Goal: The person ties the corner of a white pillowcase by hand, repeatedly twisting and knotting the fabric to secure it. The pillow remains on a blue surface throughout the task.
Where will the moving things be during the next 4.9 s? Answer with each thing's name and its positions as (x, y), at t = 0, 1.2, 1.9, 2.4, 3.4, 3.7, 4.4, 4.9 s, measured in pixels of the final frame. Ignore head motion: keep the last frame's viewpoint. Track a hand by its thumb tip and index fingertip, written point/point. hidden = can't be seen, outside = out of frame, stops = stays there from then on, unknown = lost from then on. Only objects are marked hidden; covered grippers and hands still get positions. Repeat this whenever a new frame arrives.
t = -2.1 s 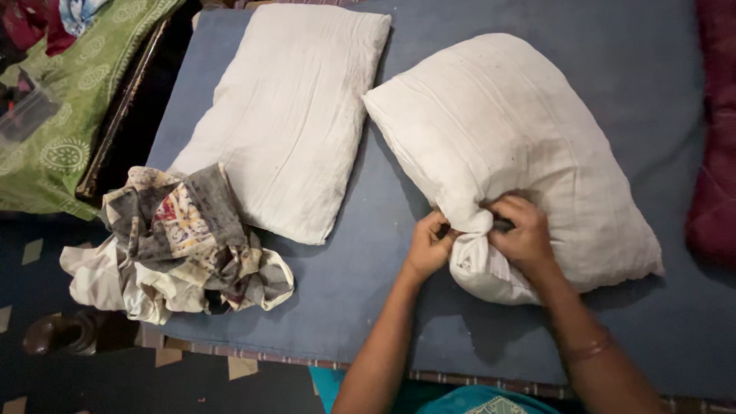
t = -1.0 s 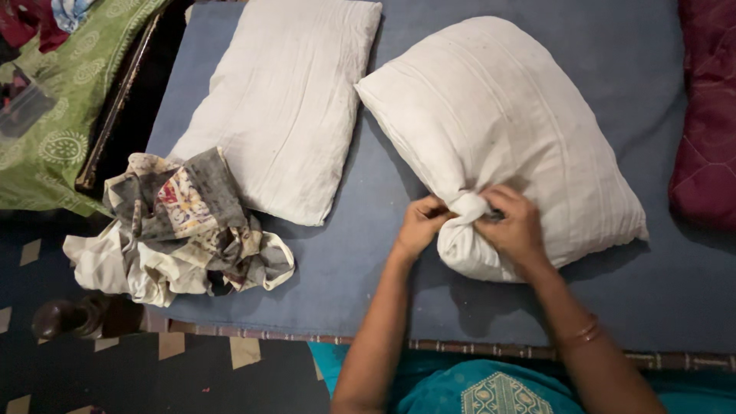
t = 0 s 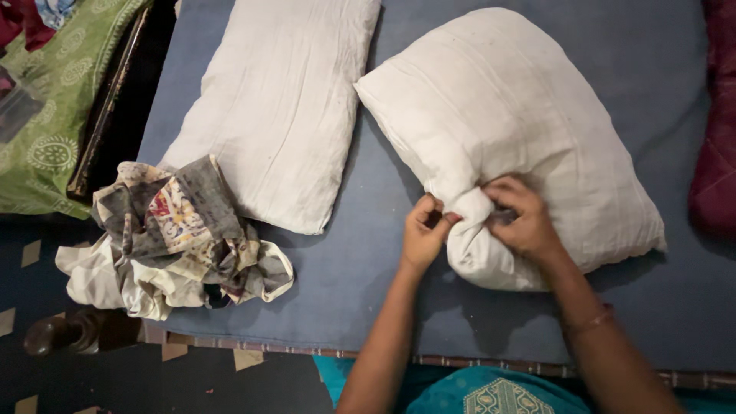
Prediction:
white pillow with stitched lines: (508, 149) (507, 153) (521, 132) (526, 128) stops
left hand: (459, 214)/(445, 214) (422, 205)/(434, 212) (462, 109)/(443, 74) (427, 197)/(417, 186) (444, 195)/(433, 190) (449, 201)/(450, 196) (446, 193)/(444, 197) (449, 203)/(443, 185)
right hand: (484, 217)/(480, 194) (495, 223)/(496, 201) (487, 273)/(469, 232) (471, 212)/(472, 199) (486, 178)/(489, 167) (482, 187)/(484, 182) (469, 225)/(472, 197) (485, 199)/(482, 182)

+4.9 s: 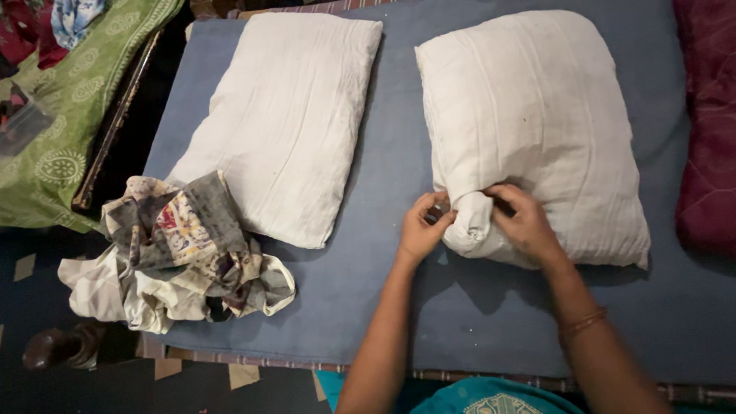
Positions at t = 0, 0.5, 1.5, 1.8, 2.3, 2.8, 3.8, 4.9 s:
left hand: (454, 214)/(448, 197) (445, 205)/(442, 193) (460, 213)/(460, 202) (456, 207)/(469, 214) (441, 204)/(443, 198) (449, 208)/(444, 203) (455, 205)/(454, 204) (451, 215)/(448, 214)
right hand: (489, 211)/(485, 194) (483, 236)/(477, 228) (488, 204)/(498, 195) (506, 201)/(515, 190) (523, 205)/(514, 186) (503, 275)/(499, 260) (496, 187)/(499, 174) (498, 196)/(507, 183)

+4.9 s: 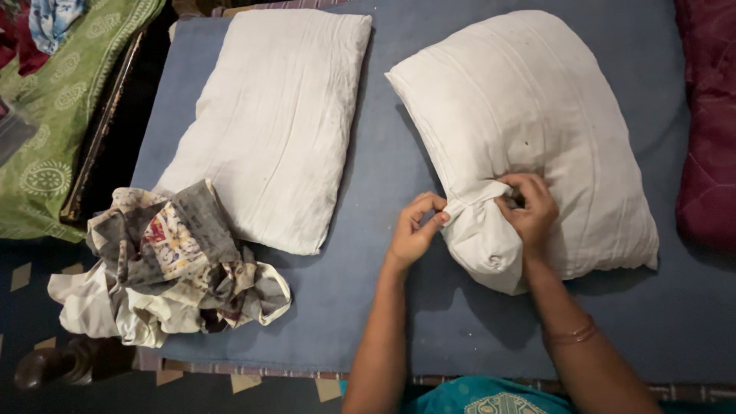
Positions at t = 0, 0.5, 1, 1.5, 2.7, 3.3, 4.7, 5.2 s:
left hand: (448, 215)/(445, 214) (436, 202)/(433, 197) (456, 216)/(453, 209) (454, 215)/(451, 208) (451, 211)/(448, 210) (450, 217)/(449, 213) (450, 225)/(451, 223) (451, 220)/(453, 209)
right hand: (495, 195)/(504, 181) (483, 211)/(477, 203) (475, 211)/(475, 199) (491, 198)/(493, 186) (480, 211)/(482, 196) (472, 218)/(471, 202) (477, 216)/(480, 201) (471, 216)/(475, 207)

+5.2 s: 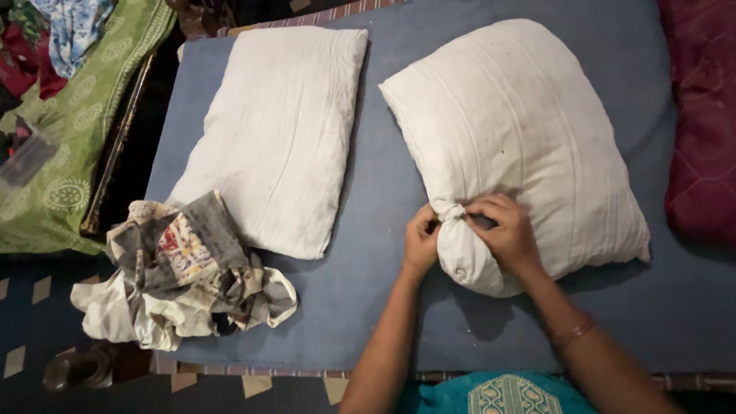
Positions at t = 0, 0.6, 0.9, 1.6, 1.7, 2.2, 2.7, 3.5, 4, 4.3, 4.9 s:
left hand: (450, 222)/(452, 211) (449, 221)/(451, 222) (447, 221)/(447, 221) (455, 219)/(457, 210) (454, 220)/(458, 209) (457, 214)/(460, 204) (453, 216)/(453, 212) (456, 226)/(457, 216) (458, 233)/(458, 230) (461, 222)/(457, 216) (463, 220)/(458, 215)
right hand: (468, 217)/(471, 208) (472, 230)/(472, 210) (482, 199)/(483, 187) (478, 223)/(477, 210) (476, 221)/(478, 209) (476, 213)/(479, 204) (480, 214)/(481, 196) (489, 203)/(496, 194) (486, 211)/(489, 196) (483, 218)/(481, 206) (486, 218)/(485, 205)

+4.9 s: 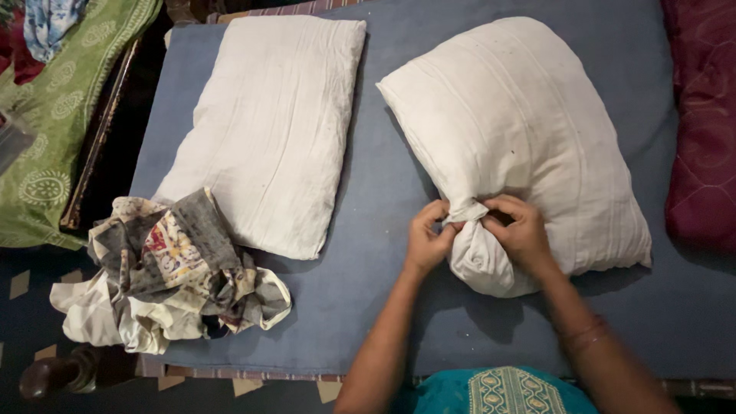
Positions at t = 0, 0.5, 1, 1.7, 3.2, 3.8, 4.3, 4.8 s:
white pillow with stitched lines: (517, 156) (519, 160) (521, 161) (520, 157) (521, 165) (509, 172) (540, 140) (524, 190)
left hand: (461, 223)/(455, 218) (443, 213)/(449, 204) (455, 226)/(456, 222) (458, 228)/(458, 220) (385, 192)/(394, 196) (428, 155)/(401, 156) (445, 57)/(416, 19) (345, 223)/(342, 219)
right hand: (484, 220)/(482, 208) (482, 228)/(479, 220) (477, 212)/(483, 199) (487, 205)/(489, 189) (518, 217)/(527, 192) (589, 188)/(643, 164) (498, 261)/(517, 234) (428, 234)/(425, 223)

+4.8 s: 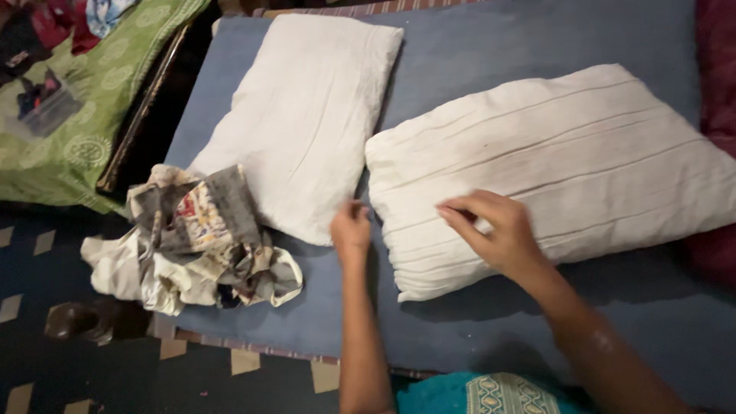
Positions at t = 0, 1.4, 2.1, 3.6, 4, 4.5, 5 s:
white pillow with stitched lines: (546, 181) (569, 201) (557, 183) (543, 172) (541, 172) (548, 167) (547, 171)
left hand: (363, 207)/(361, 203) (427, 224)/(431, 225) (444, 228)/(444, 220) (421, 199)/(420, 198) (435, 207)/(433, 191) (435, 212)/(439, 201) (434, 211)/(433, 195)
right hand: (448, 215)/(446, 205) (469, 191)/(467, 170) (475, 195)/(491, 175) (450, 214)/(450, 200) (448, 198)/(451, 180) (463, 180)/(466, 170) (451, 207)/(450, 186)

